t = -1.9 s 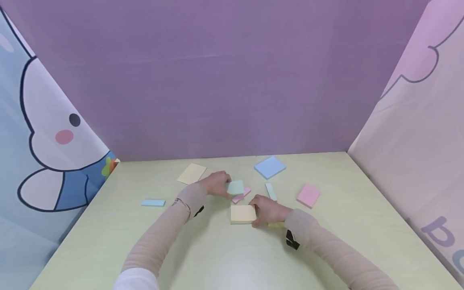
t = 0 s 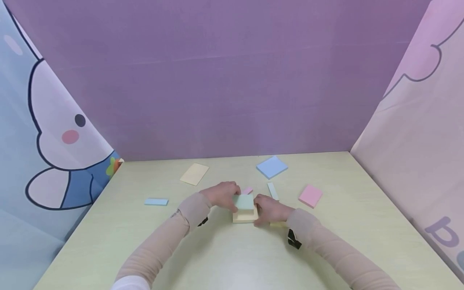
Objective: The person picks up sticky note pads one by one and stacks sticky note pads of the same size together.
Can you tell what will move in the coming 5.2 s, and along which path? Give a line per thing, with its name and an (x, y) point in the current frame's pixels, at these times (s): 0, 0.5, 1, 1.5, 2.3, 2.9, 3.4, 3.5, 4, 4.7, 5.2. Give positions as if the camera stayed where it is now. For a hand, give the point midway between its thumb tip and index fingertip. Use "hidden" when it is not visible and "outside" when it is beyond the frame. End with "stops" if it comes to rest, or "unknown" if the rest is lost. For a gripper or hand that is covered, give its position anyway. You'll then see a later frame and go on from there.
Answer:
green square sticky note pad: (244, 202) (244, 208) (246, 211) stops
left hand: (237, 204) (237, 208) (238, 213) stops

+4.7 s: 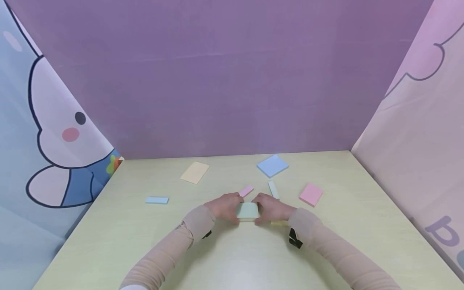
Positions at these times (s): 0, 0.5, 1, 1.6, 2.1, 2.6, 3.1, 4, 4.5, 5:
right hand: (251, 216) (251, 216) (253, 214) (298, 188) (313, 193) (312, 192) (312, 195) (309, 198) stops

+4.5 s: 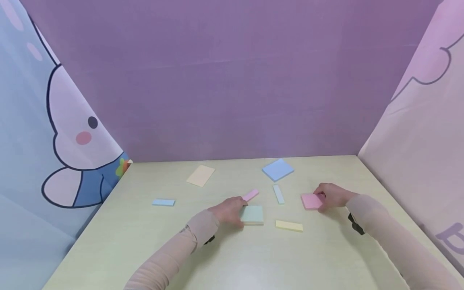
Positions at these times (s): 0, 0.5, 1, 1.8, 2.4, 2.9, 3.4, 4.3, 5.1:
pink square sticky note pad: (312, 201) (310, 201) (305, 198) (294, 194) (282, 194) (273, 197) (264, 200) (256, 209) (250, 212)
right hand: (315, 204) (313, 203) (308, 200) (296, 197) (284, 198) (274, 201) (266, 203) (257, 212) (254, 216)

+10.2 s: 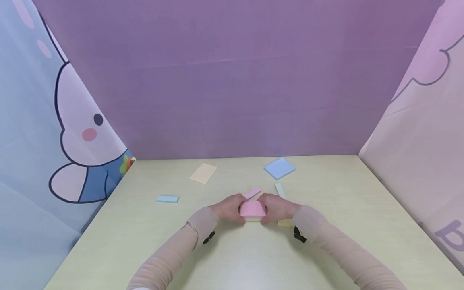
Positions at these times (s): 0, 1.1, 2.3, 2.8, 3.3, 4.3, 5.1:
left hand: (245, 214) (231, 199) (244, 199) (243, 197) (243, 197) (230, 192) (157, 196)
right hand: (258, 215) (267, 197) (254, 194) (255, 196) stops

